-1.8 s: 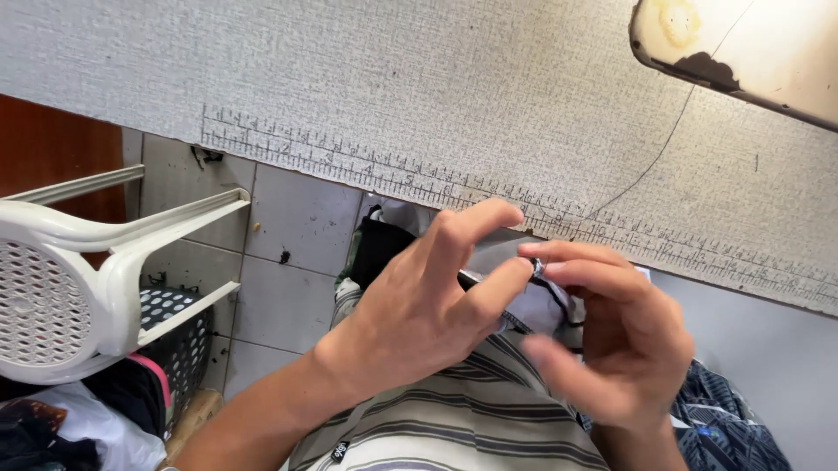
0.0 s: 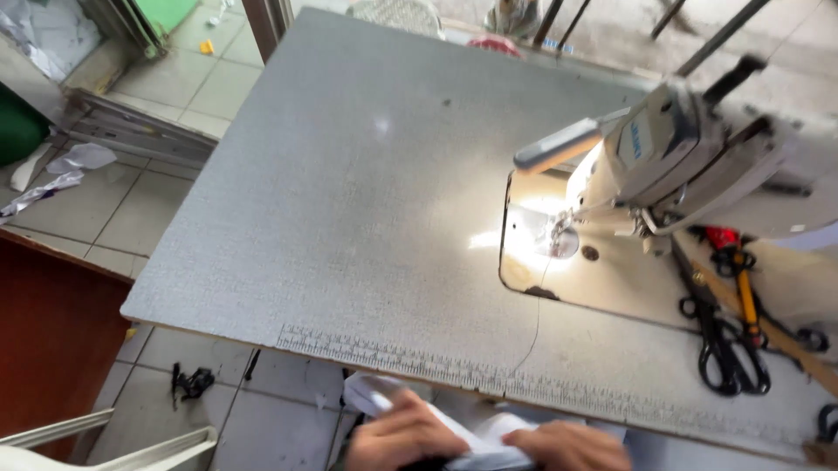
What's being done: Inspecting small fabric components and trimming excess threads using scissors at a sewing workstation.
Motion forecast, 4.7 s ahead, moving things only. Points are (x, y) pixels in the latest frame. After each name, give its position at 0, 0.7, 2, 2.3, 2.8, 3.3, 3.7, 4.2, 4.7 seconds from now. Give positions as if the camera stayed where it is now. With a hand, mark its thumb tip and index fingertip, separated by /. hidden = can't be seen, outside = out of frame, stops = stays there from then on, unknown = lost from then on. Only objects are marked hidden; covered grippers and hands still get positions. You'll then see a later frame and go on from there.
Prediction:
blue and yellow patterned shirt with black collar and white inside: (469, 438) (537, 427) (497, 446) (493, 439) (494, 448) (494, 452) (498, 454) (484, 442) (483, 435)
left hand: (459, 455)/(474, 460) (539, 426)/(535, 434) outside/(521, 451) (516, 456)/(518, 437) (523, 456)/(519, 468) (524, 440)/(517, 443) outside/(521, 440) (512, 448)/(506, 438) (510, 434)/(511, 418)
right hand: (523, 444)/(503, 442) (540, 467)/(549, 436) (544, 451)/outside (538, 455)/outside outside outside (543, 470)/outside (533, 461)/(513, 470) outside

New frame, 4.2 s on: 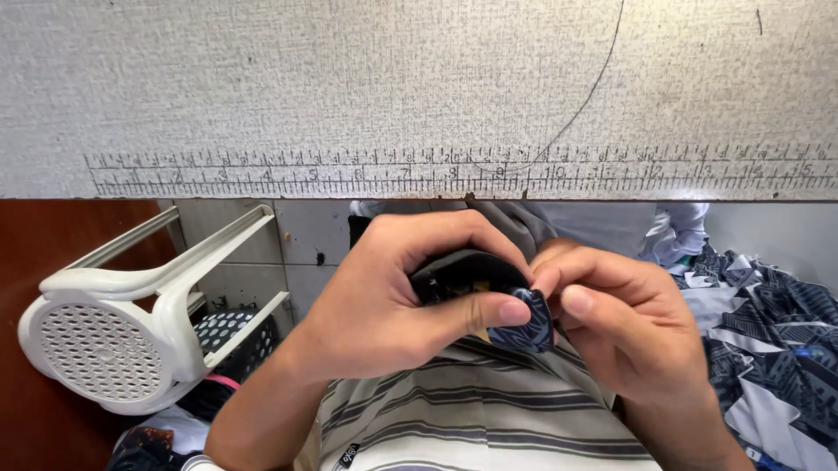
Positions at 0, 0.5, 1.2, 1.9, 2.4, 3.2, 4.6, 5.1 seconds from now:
blue and yellow patterned shirt with black collar and white inside: (487, 281) (482, 276) (497, 271) (505, 258) (552, 349) (528, 334) (507, 346) (504, 313)
left hand: (530, 311)/(523, 285) (524, 304)/(531, 259) (537, 296)/(546, 245) (575, 302)/(597, 275) (465, 336)/(485, 257) (510, 275)/(512, 221) (489, 345)/(485, 326) (458, 280)/(461, 292)
right hand: (575, 293)/(539, 302) (552, 341)/(550, 328) (564, 336)/(570, 300) (565, 323)/(557, 264) (814, 334)/(753, 352) (597, 388)/(623, 388) (592, 320)/(580, 309) (630, 311)/(619, 306)

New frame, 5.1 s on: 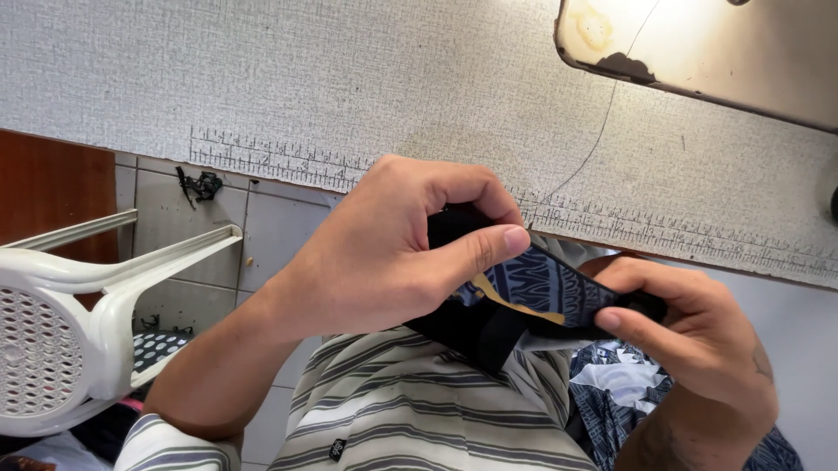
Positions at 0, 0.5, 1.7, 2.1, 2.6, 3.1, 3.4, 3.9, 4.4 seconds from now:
blue and yellow patterned shirt with black collar and white inside: (524, 294) (777, 252) (670, 196) (688, 163) (691, 144) (675, 154) (665, 170) (670, 164) (723, 183)
left hand: (528, 236)/(518, 252) (776, 108)/(750, 126) (646, 139)/(629, 139) (589, 152)/(621, 99) (646, 102)/(667, 59) outside (671, 47)/outside (658, 1)/outside (689, 243)/(701, 181)
right hand: (606, 313)/(596, 313) outside (746, 171)/(752, 173) (808, 28)/(829, 47) outside (637, 104)/(676, 31) (635, 139)/(682, 38) (646, 134)/(678, 45) (819, 146)/(801, 162)

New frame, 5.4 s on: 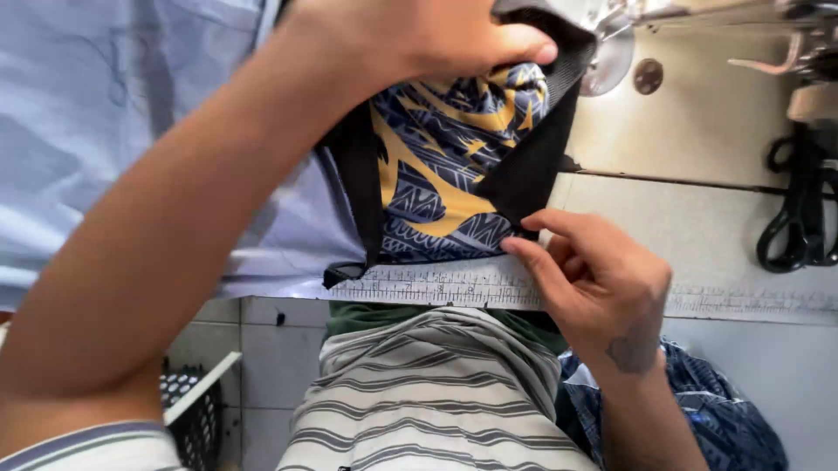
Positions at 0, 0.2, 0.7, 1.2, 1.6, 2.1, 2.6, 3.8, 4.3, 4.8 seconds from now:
blue and yellow patterned shirt with black collar and white inside: (367, 150) (325, 127) (332, 131) (316, 113) (413, 120) (390, 170) (352, 192) (306, 395) (254, 374) (368, 351)
right hand: (507, 242)/(526, 229) (526, 251)/(555, 211) (544, 235)/(513, 203) (541, 242)/(541, 210) (552, 281)/(570, 236) (555, 437)/(571, 433) (514, 368)/(498, 337) (381, 407)/(407, 383) (328, 399)/(335, 389) (528, 358)/(516, 344)

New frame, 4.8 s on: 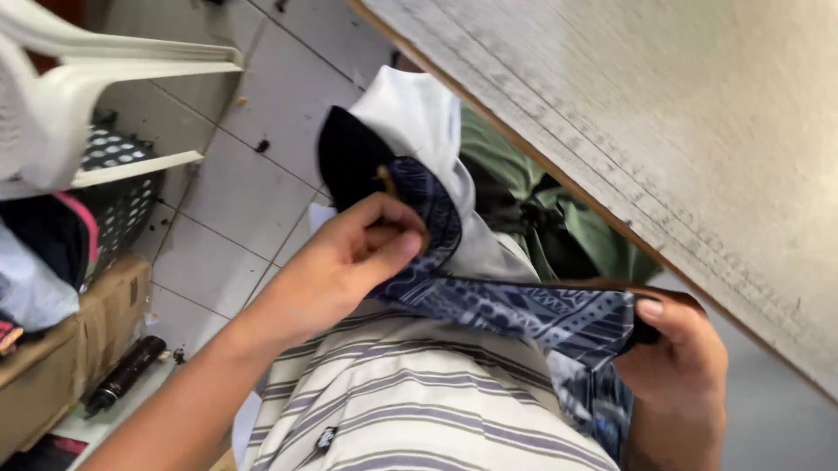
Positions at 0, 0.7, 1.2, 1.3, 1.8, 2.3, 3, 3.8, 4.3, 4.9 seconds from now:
blue and yellow patterned shirt with black collar and white inside: (439, 229) (442, 211) (428, 227) (422, 241) (418, 266) (448, 344) (482, 343) (431, 186) (427, 193) (463, 331)
left hand: (413, 239)/(417, 237) (478, 325)/(468, 291) (438, 318)/(445, 339) (417, 338)/(425, 366) (367, 377)/(411, 323) (518, 297)/(466, 289) (571, 263)/(550, 251) (488, 290)/(476, 291) (519, 296)/(485, 291) (456, 327)/(413, 309)
right hand: (609, 330)/(614, 311) (506, 347)/(519, 300) (526, 286)/(545, 299) (545, 272)/(567, 293) (527, 319)/(548, 266) (560, 357)/(542, 311) (568, 331)/(554, 273) (533, 316)/(523, 309) (564, 288)/(537, 292) (487, 375)/(492, 341)

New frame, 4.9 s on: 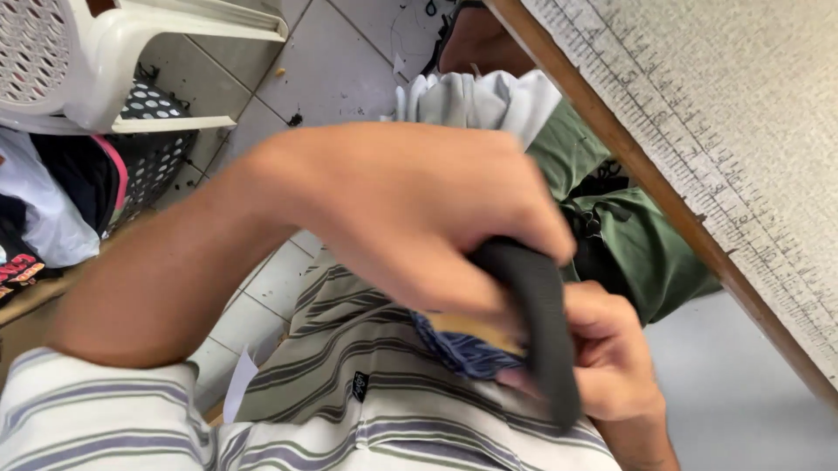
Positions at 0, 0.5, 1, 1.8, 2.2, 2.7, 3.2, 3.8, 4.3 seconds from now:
blue and yellow patterned shirt with black collar and white inside: (504, 321) (512, 286) (499, 199) (464, 159) (498, 188) (490, 170) (515, 185) (513, 322) (488, 282)
left hand: (512, 308)/(471, 281) (582, 254)/(546, 206) (542, 297)/(491, 302) (552, 265)/(483, 272) (488, 263)/(453, 215) (513, 258)/(458, 256) (533, 270)/(481, 261) (661, 299)/(577, 253) (606, 267)/(550, 245)
right hand: (516, 374)/(523, 340) (576, 317)/(551, 269) (585, 274)/(497, 264) (547, 292)/(516, 237) (576, 256)/(561, 225) (564, 238)/(533, 221) (610, 189)/(547, 168) (623, 272)/(577, 274) (578, 312)/(552, 282)

